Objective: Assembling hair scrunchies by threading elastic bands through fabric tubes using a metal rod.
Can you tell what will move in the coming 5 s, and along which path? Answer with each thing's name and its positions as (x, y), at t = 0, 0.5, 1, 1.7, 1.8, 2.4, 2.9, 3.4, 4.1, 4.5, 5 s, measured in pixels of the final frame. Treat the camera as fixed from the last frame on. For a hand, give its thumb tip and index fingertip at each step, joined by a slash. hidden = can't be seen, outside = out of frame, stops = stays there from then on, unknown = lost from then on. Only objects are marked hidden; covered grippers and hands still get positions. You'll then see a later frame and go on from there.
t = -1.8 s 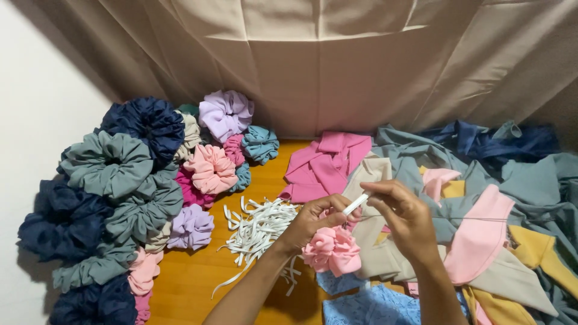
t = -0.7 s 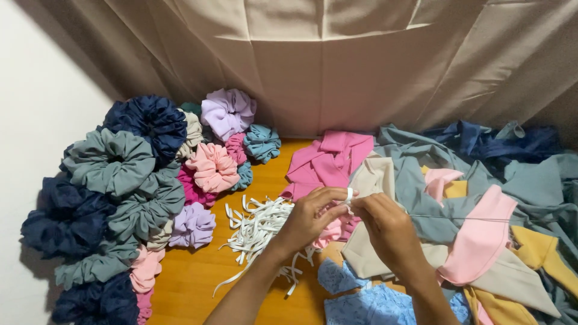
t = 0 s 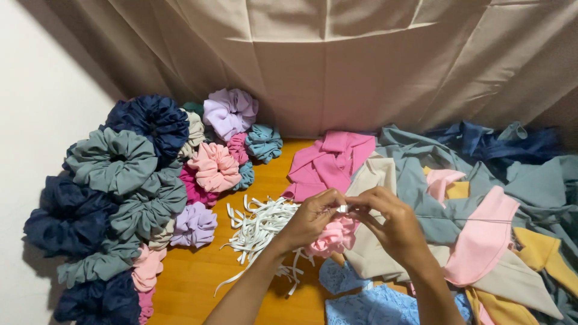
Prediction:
light pink fabric scrunchie: (333, 236) (337, 242) (341, 241) (339, 230) (339, 230) (333, 226) (336, 224) (337, 225) (343, 233) (347, 246) (337, 225)
white elastic band: (343, 208) (353, 217) (349, 215) (348, 207) (349, 208) (338, 194) (344, 196) (347, 198) (347, 203) (352, 213) (340, 194)
left hand: (340, 210)/(346, 211) (348, 217)/(348, 221) (343, 216)/(344, 218) (344, 205)/(348, 202) (344, 207)/(349, 200) (345, 203)/(329, 187) (349, 202)/(345, 199) (349, 207)/(347, 200) (351, 206)/(356, 202) (349, 210)/(353, 211) (341, 197)/(339, 193)
right hand: (353, 217)/(346, 201) (353, 224)/(357, 220) (353, 218)/(355, 217) (355, 211)/(357, 207) (354, 208)/(357, 206) (348, 203)/(350, 206) (350, 197)/(346, 200) (349, 199)/(348, 200) (355, 205)/(349, 199) (364, 205)/(362, 204) (355, 200)/(345, 193)

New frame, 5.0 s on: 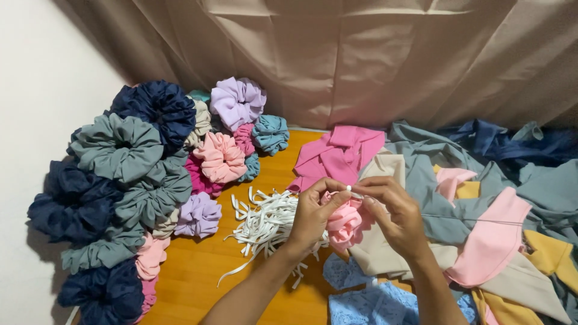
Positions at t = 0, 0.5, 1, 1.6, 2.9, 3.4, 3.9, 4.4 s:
light pink fabric scrunchie: (347, 222) (353, 229) (348, 233) (338, 242) (319, 224) (311, 225) (335, 232) (332, 239)
white elastic band: (351, 190) (365, 198) (364, 208) (360, 219) (353, 209) (351, 208) (360, 206) (359, 215)
left hand: (353, 193)/(350, 190) (367, 209)/(364, 196) (362, 215)/(348, 208) (355, 224)/(355, 220) (338, 212)/(333, 211) (333, 211)/(326, 208) (354, 210)/(346, 207) (352, 224)/(346, 219)
right hand: (367, 197)/(357, 189) (375, 192)/(373, 194) (357, 214)/(358, 203) (361, 220)/(361, 215) (372, 208)/(372, 205) (372, 208)/(371, 202) (355, 210)/(356, 205) (365, 216)/(373, 230)

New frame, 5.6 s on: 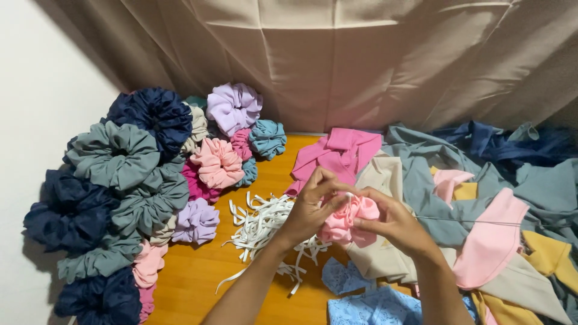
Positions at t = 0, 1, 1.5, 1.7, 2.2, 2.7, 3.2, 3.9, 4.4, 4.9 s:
light pink fabric scrunchie: (349, 220) (346, 195) (344, 200) (345, 196) (347, 202) (345, 207) stops
left hand: (348, 197)/(356, 189) (338, 203)/(337, 186) (345, 200)/(335, 187) (325, 188)/(327, 194) (338, 193)/(337, 191) (339, 195)/(335, 192) (340, 195)/(336, 195) (343, 202)/(337, 195) (339, 202)/(333, 195) (347, 207)/(335, 206)
right hand: (348, 226)/(345, 201) (352, 187)/(353, 182) (355, 190)/(356, 182) (362, 188)/(361, 179) (364, 189)/(362, 191) (348, 189)/(357, 191) (353, 189)/(361, 183) (380, 184)/(376, 183) (344, 197)/(346, 191) (367, 183)/(363, 185)

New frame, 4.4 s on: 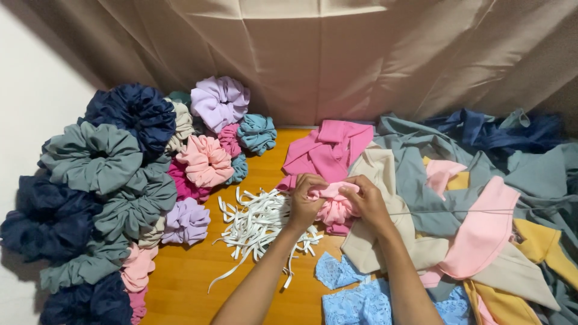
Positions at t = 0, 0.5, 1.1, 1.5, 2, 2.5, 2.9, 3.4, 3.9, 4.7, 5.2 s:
left hand: (332, 195)/(326, 187) (340, 200)/(328, 199) (329, 190)/(323, 177) (331, 189)/(318, 174) (320, 193)/(319, 178) (341, 196)/(333, 185) (327, 192)/(331, 183) (338, 195)/(331, 186) (332, 190)/(329, 176) (313, 179)/(310, 178) (341, 195)/(327, 178)
right hand: (337, 189)/(339, 183) (360, 174)/(355, 176) (365, 190)/(354, 168) (339, 183)/(341, 181) (351, 189)/(339, 175) (354, 176)/(353, 174) (351, 188)/(340, 176) (376, 172)/(375, 174) (335, 189)/(337, 170) (358, 178)/(356, 173) (341, 183)/(341, 184)

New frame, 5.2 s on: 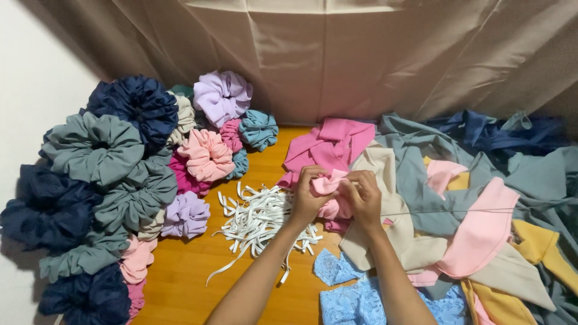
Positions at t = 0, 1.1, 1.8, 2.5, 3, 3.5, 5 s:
left hand: (343, 192)/(329, 175) (341, 193)/(334, 179) (328, 190)/(326, 177) (322, 183)/(319, 181) (330, 194)/(333, 183) (350, 206)/(337, 177) (323, 179)/(320, 174)
right hand: (343, 181)/(343, 181) (338, 184)/(339, 179) (376, 175)/(372, 167) (335, 186)/(335, 176) (363, 175)/(362, 167) (365, 172)/(357, 175) (364, 175)/(361, 167)

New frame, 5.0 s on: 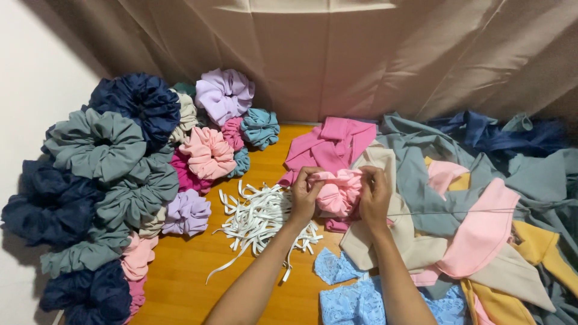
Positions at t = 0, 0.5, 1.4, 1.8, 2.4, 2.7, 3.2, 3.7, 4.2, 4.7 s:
light pink fabric scrunchie: (339, 192) (337, 196) (345, 192) (339, 191) (346, 192) (354, 191) (348, 195) (335, 197) (351, 193) (348, 195)
left hand: (324, 180)/(322, 174) (351, 203)/(336, 181) (329, 190)/(321, 192) (334, 194)/(331, 183) (346, 202)/(335, 186) (339, 202)/(343, 186) (348, 194)/(340, 190) (327, 182)/(323, 178) (340, 194)/(336, 189) (340, 206)/(336, 194)
right hand: (365, 176)/(362, 168) (352, 177)/(351, 180) (365, 176)/(366, 173) (353, 184)/(359, 168) (371, 175)/(369, 173) (384, 177)/(385, 171) (368, 179)/(365, 177) (338, 197)/(333, 169) (375, 175)/(376, 172) (373, 187)/(357, 176)

